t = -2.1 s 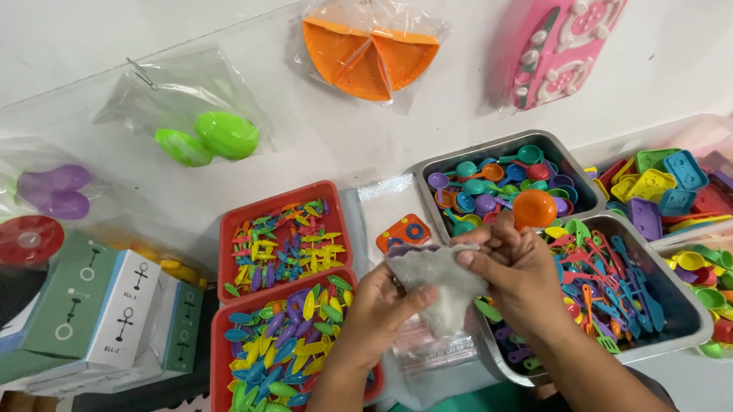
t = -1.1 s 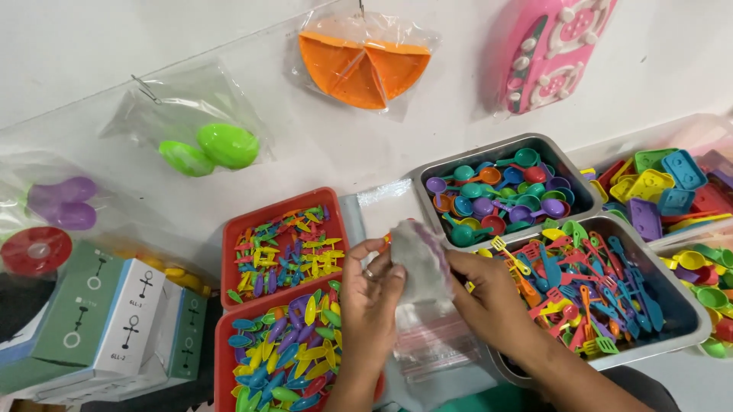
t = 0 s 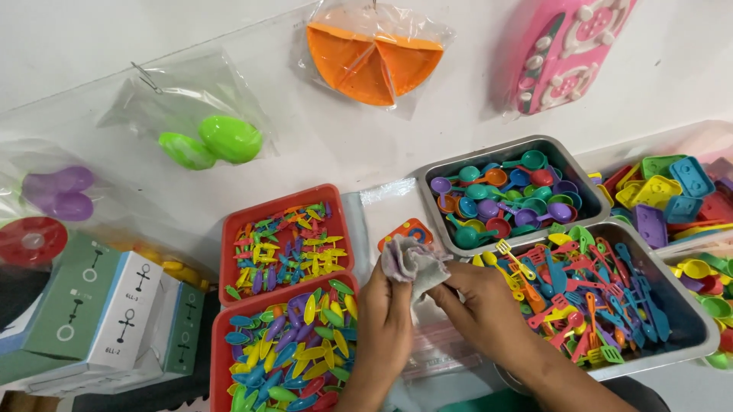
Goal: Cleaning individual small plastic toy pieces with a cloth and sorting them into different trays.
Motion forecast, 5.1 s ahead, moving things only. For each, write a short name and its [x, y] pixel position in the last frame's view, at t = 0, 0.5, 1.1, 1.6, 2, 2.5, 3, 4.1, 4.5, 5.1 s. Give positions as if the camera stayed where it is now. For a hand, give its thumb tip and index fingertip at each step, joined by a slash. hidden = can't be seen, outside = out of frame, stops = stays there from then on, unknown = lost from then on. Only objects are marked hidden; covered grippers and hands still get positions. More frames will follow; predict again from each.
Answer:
grey cloth with purple edge: [415, 265] [421, 274] [430, 297] [407, 261] [408, 264] [446, 292] [443, 287] [414, 278] [433, 311] [410, 265]
left hand: [405, 273]/[421, 257] [403, 287]/[418, 247] [408, 293]/[420, 269] [404, 280]/[423, 290] [403, 272]/[416, 258] [431, 309]/[417, 323] [426, 306]/[430, 307] [408, 290]/[416, 268] [413, 311]/[422, 286] [409, 277]/[431, 293]
right hand: [429, 291]/[426, 289] [447, 284]/[439, 278] [453, 301]/[448, 296] [433, 300]/[428, 305] [440, 287]/[441, 290] [463, 289]/[446, 278] [463, 274]/[451, 264] [444, 303]/[428, 291] [457, 316]/[446, 307] [432, 305]/[426, 304]

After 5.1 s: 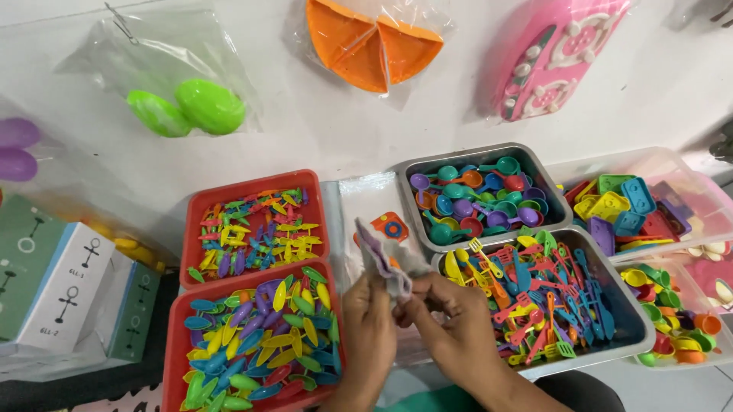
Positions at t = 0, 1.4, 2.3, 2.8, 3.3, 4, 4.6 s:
grey cloth with purple edge: [384, 263] [258, 252] [257, 247] [263, 252] [288, 237] [308, 235] [375, 271]
orange toy ladle: hidden [381, 232] [373, 211] stops
yellow joined toy utensil set: hidden hidden hidden hidden hidden [477, 256] [410, 256]
left hand: [383, 275]/[403, 293] [201, 250]/[250, 211] [198, 234]/[256, 206] [216, 242]/[259, 215] [258, 234]/[275, 212] [280, 226]/[290, 206] [365, 241]/[373, 250]
right hand: [405, 304]/[398, 303] [379, 225]/[380, 219] [384, 231]/[363, 193] [386, 277]/[375, 251] [479, 230]/[497, 230] [495, 257]/[495, 255] [436, 252]/[432, 246]

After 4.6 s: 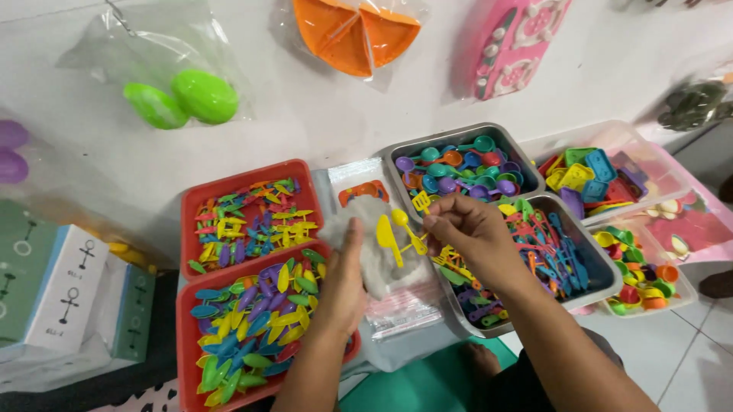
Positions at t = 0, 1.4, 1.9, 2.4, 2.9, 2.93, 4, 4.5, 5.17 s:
grey cloth with purple edge: [372, 246] [381, 236] [389, 238] [373, 236] [366, 232] [367, 234] [396, 251] [382, 245] [409, 261]
yellow joined toy utensil set: [404, 229] [432, 210] [419, 219] [414, 228] [402, 233] [403, 238] [425, 228] [426, 236] [420, 234]
left hand: [361, 215]/[368, 228] [357, 274]/[374, 297] [387, 251]/[390, 243] [370, 243]/[370, 233] [365, 241]/[368, 239] [371, 244]/[372, 243] [388, 253]/[391, 243] [380, 255]/[392, 242] [399, 268]/[411, 241]
right hand: [429, 223]/[424, 217] [420, 237]/[415, 236] [419, 264]/[409, 242] [401, 262]/[393, 256] [396, 266]/[395, 266] [400, 268]/[396, 259] [430, 242]/[427, 228] [443, 234]/[442, 224] [427, 239]/[426, 225]

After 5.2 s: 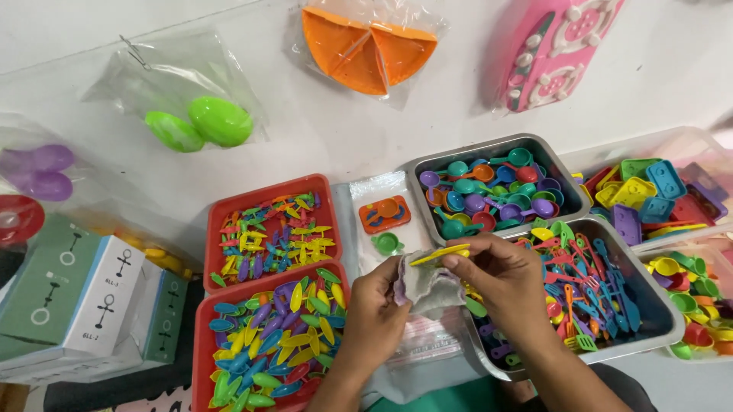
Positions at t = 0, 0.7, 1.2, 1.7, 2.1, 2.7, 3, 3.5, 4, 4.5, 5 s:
grey cloth with purple edge: [428, 286] [421, 284] [378, 257] [421, 283] [429, 286] [421, 289] [413, 285] [424, 294] [402, 285] [405, 287] [438, 310]
yellow joined toy utensil set: [442, 256] [440, 253] [472, 251] [451, 266] [440, 257] [431, 256] [430, 250] [436, 261] [452, 269] [451, 294] [464, 279]
left hand: [418, 293]/[432, 265] [413, 287]/[409, 281] [367, 273]/[371, 265] [414, 290]/[423, 274] [419, 291]/[420, 271] [412, 283]/[407, 285] [400, 290]/[409, 268] [409, 293]/[410, 303] [384, 294]/[397, 271] [389, 285]/[404, 269] [430, 296]/[428, 299]
right hand: [449, 263]/[449, 247] [442, 273]/[435, 259] [475, 259]/[474, 251] [446, 274]/[446, 263] [450, 268]/[441, 262] [442, 275]/[438, 272] [447, 270]/[444, 266] [450, 272]/[446, 235] [472, 264]/[465, 253] [451, 279]/[445, 265] [445, 280]/[435, 263]

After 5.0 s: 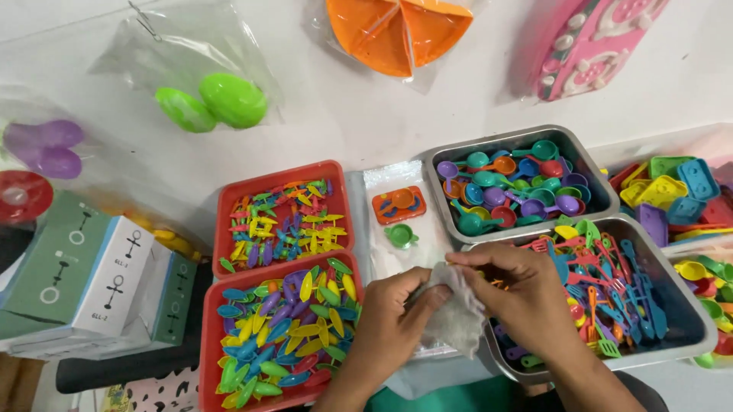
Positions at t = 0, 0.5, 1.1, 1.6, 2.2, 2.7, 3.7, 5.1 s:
grey cloth with purple edge: [454, 309] [444, 304] [438, 308] [412, 285] [320, 240] [302, 276] [307, 217] [349, 226]
yellow joined toy utensil set: [486, 279] [456, 263] [457, 274] [459, 284] [403, 261] stops
teal toy ladle: hidden hidden hidden hidden hidden hidden [568, 147] [524, 148]
left hand: [446, 294]/[443, 298] [426, 287]/[438, 284] [430, 298]/[434, 273] [394, 272]/[402, 254] [295, 228]/[307, 215] [276, 253]/[327, 211] [290, 216]/[297, 197] [342, 228]/[343, 211]
right hand: [462, 278]/[452, 260] [465, 268]/[460, 252] [456, 299]/[439, 277] [456, 266]/[459, 252] [421, 253]/[443, 210] [563, 372]/[553, 364] [732, 346]/outside [552, 147]/[551, 134]

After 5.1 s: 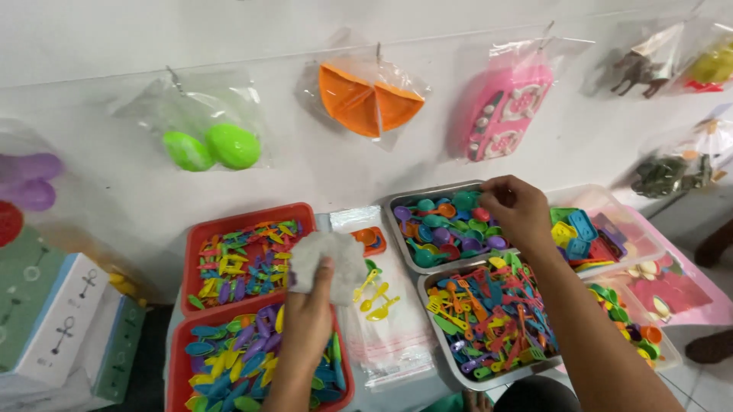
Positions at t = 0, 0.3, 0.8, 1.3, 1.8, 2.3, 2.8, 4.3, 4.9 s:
grey cloth with purple edge: [329, 265] [367, 266] [366, 284] [384, 281] [376, 291] [376, 284] [406, 325] [432, 339] [377, 277]
teal toy ladle: [465, 200] [381, 265] [396, 284] [413, 269] [388, 277] [392, 285] hidden hidden [374, 280]
left hand: [325, 266]/[321, 253] [356, 271]/[384, 280] [356, 282]/[370, 296] [377, 329]/[393, 327] [386, 301]/[395, 300] [387, 301]/[388, 311] [389, 320]/[396, 299] [411, 333]/[413, 327] [365, 290]/[387, 296]
right hand: [484, 200]/[483, 191] [413, 276]/[406, 261] [420, 292]/[418, 282] [416, 296]/[414, 285] [405, 308]/[402, 310] [413, 307]/[402, 302] [424, 331]/[423, 328] [463, 347]/[445, 336] [387, 310]/[383, 298]

